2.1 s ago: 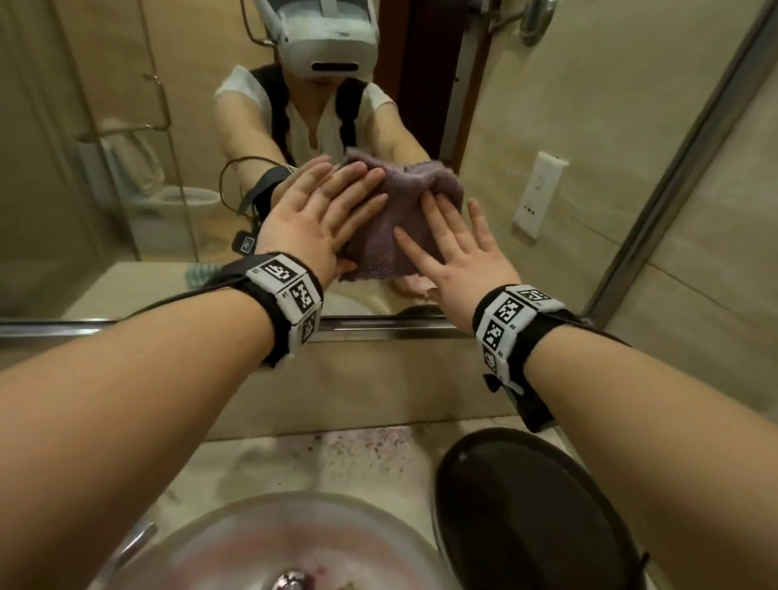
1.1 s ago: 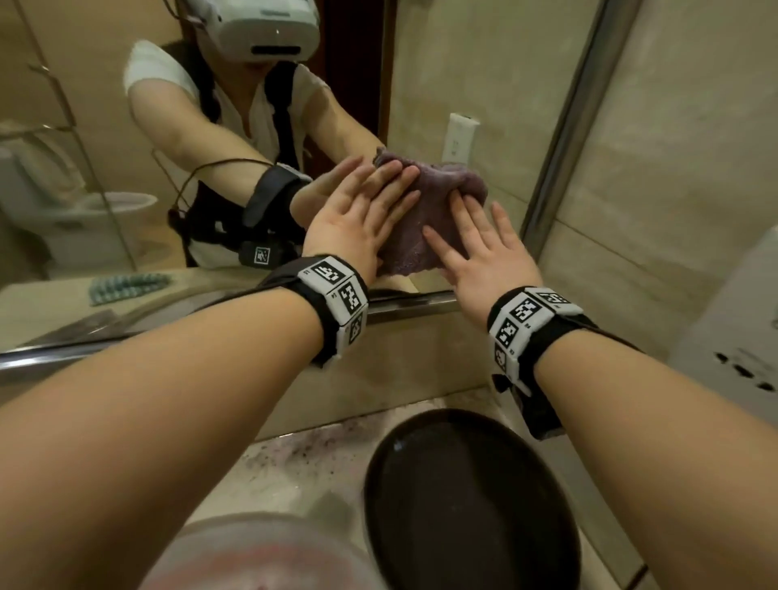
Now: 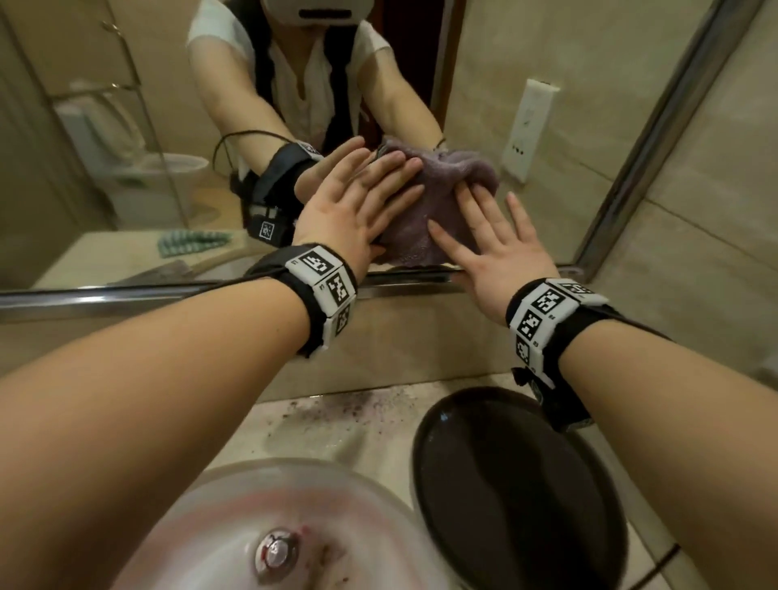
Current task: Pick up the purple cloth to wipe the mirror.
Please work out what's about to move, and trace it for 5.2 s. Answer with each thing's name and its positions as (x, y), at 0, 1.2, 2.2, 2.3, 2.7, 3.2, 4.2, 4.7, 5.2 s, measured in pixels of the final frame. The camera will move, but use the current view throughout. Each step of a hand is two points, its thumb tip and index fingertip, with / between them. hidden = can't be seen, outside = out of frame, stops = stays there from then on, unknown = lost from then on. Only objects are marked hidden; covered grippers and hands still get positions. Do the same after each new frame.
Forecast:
purple cloth: (435, 204) (569, 230) (524, 275) (512, 275) (432, 284) (331, 293) (85, 308) outside outside
left hand: (397, 239)/(423, 171) (536, 254)/(566, 207) (498, 284)/(509, 260) (485, 285)/(497, 262) (406, 293)/(419, 272) (308, 284)/(302, 275) (43, 326)/(73, 295) outside outside
right hand: (448, 272)/(428, 214) (574, 271)/(553, 234) (536, 289)/(520, 267) (526, 290)/(507, 270) (452, 304)/(429, 272) (352, 315)/(332, 285) (107, 335)/(94, 292) outside outside

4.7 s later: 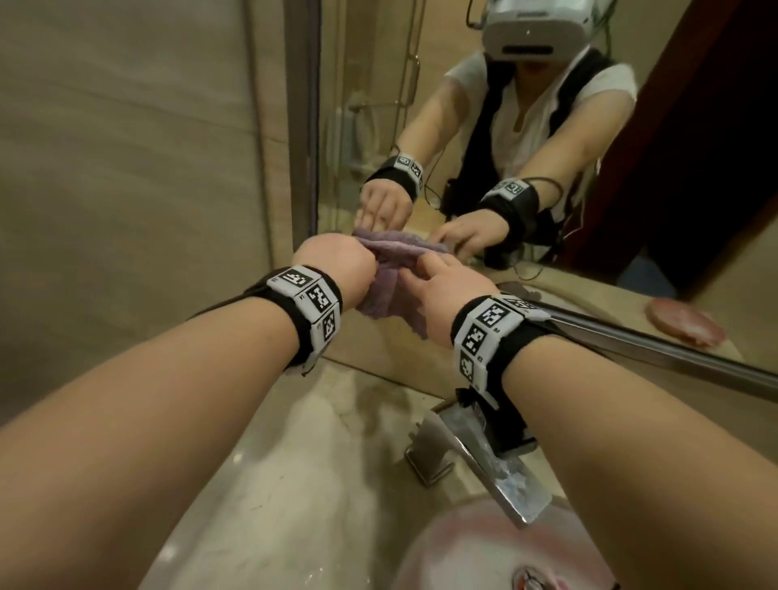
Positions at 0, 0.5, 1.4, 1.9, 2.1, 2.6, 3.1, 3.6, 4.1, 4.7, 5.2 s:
purple cloth: (394, 274) (352, 247) (534, 255) (738, 290) (753, 289) (600, 226) (396, 152) (364, 135) (578, 142) outside (774, 117)
left hand: (363, 269)/(357, 266) (343, 280)/(336, 236) (494, 281)/(525, 253) (683, 317)/(725, 286) (697, 316)/(735, 281) (554, 259)/(577, 220) (388, 208)/(379, 142) (347, 196)/(351, 132) (531, 209)/(564, 140) outside (703, 176)/(728, 106)
right hand: (412, 308)/(396, 261) (357, 287)/(355, 235) (554, 309)/(535, 257) (748, 346)/(735, 287) (769, 350)/(749, 288) (618, 287)/(594, 230) (425, 219)/(398, 157) (387, 192)/(369, 140) (592, 213)/(573, 154) outside outside/(765, 117)

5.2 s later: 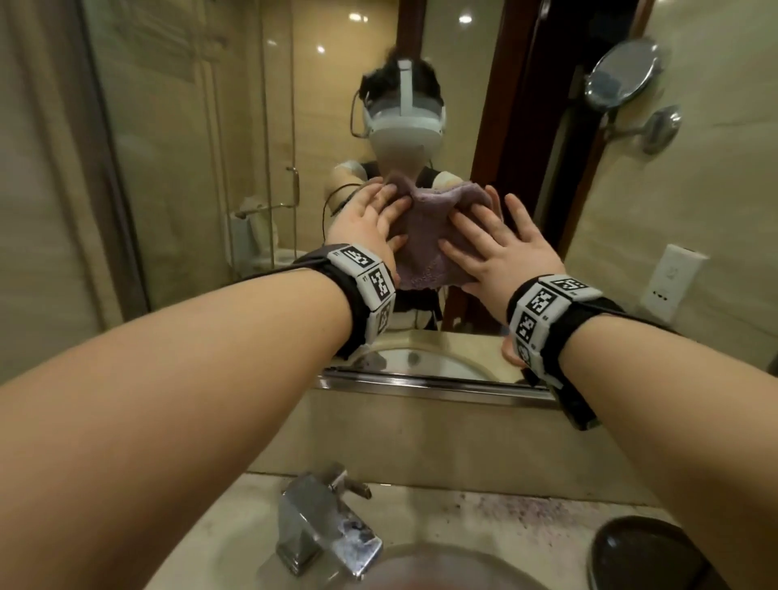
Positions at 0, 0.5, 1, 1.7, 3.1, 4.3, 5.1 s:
purple cloth: (432, 234) (238, 180) (160, 152) (361, 119) (309, 2) outside outside
left hand: (404, 272)/(412, 227) (208, 217)/(217, 180) (118, 168)/(127, 124) (330, 117)/(339, 76) (282, 26)/outside outside outside
right hand: (450, 276)/(431, 233) (262, 236)/(239, 182) (201, 209)/(166, 154) (384, 180)/(368, 124) (333, 99)/(302, 13) (238, 36)/outside (512, 19)/outside

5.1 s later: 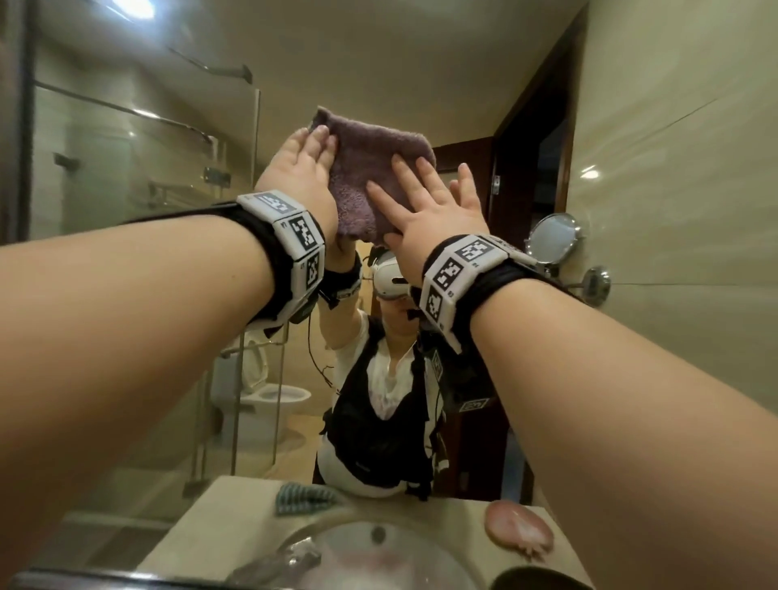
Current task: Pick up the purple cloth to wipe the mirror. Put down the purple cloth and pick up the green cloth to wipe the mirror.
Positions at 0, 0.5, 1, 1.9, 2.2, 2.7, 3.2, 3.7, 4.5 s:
purple cloth: (368, 173) (448, 180) (452, 194) (321, 183) (123, 304) outside hidden hidden hidden
left hand: (338, 208)/(337, 153) (410, 222)/(408, 162) (402, 230)/(411, 186) (257, 154)/(276, 140) (21, 246)/(104, 216) outside unknown
right hand: (383, 229)/(367, 176) (462, 239)/(446, 182) (482, 216)/(475, 168) (381, 150)/(381, 116) (229, 253)/(279, 199) outside unknown

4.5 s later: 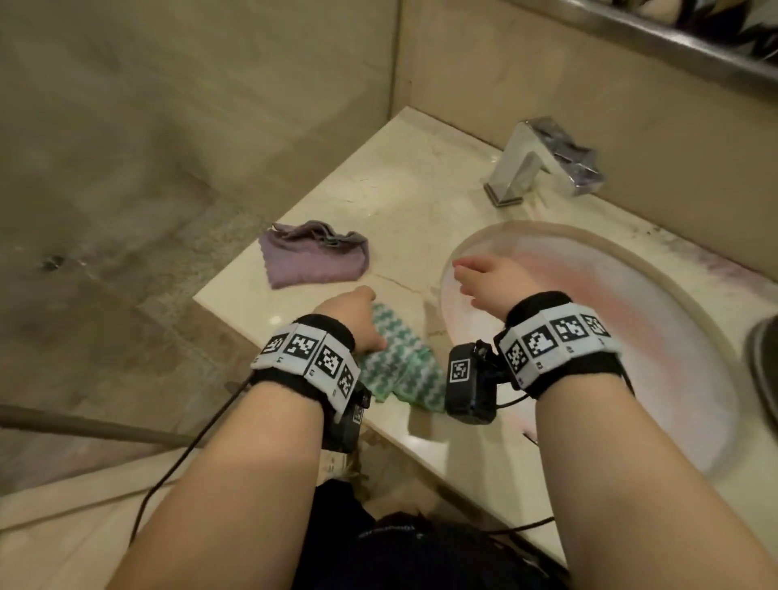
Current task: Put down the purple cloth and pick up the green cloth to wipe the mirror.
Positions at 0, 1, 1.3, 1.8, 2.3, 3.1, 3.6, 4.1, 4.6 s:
green and white striped cloth: (402, 361) (583, 47) outside outside hidden hidden hidden hidden hidden
left hand: (386, 339)/(373, 292) (499, 31)/outside outside outside unknown
right hand: (453, 266)/(448, 262) (574, 62)/(573, 53) outside unknown

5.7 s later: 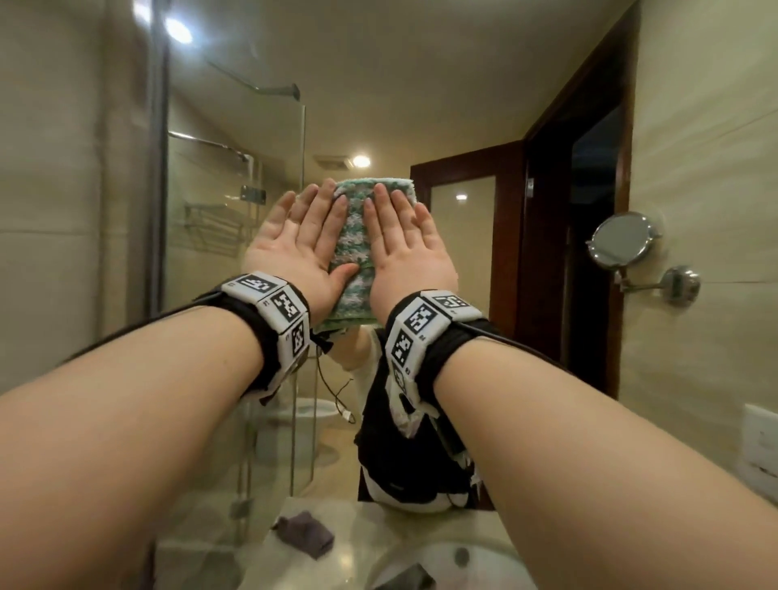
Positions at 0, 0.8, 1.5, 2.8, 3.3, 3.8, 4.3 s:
green and white striped cloth: (359, 252) (221, 275) (462, 282) (494, 292) (271, 323) (192, 346) (307, 355)
left hand: (354, 252)/(332, 187) (221, 279)/(192, 211) (459, 289)/(437, 214) (492, 302)/(482, 226) (274, 330)/(243, 265) (195, 356)/(168, 290) (310, 361)/(277, 294)
right hand: (368, 263)/(367, 192) (230, 290)/(225, 223) (478, 298)/(471, 228) (491, 315)/(516, 241) (288, 337)/(276, 271) (193, 364)/(191, 298) (333, 372)/(313, 308)

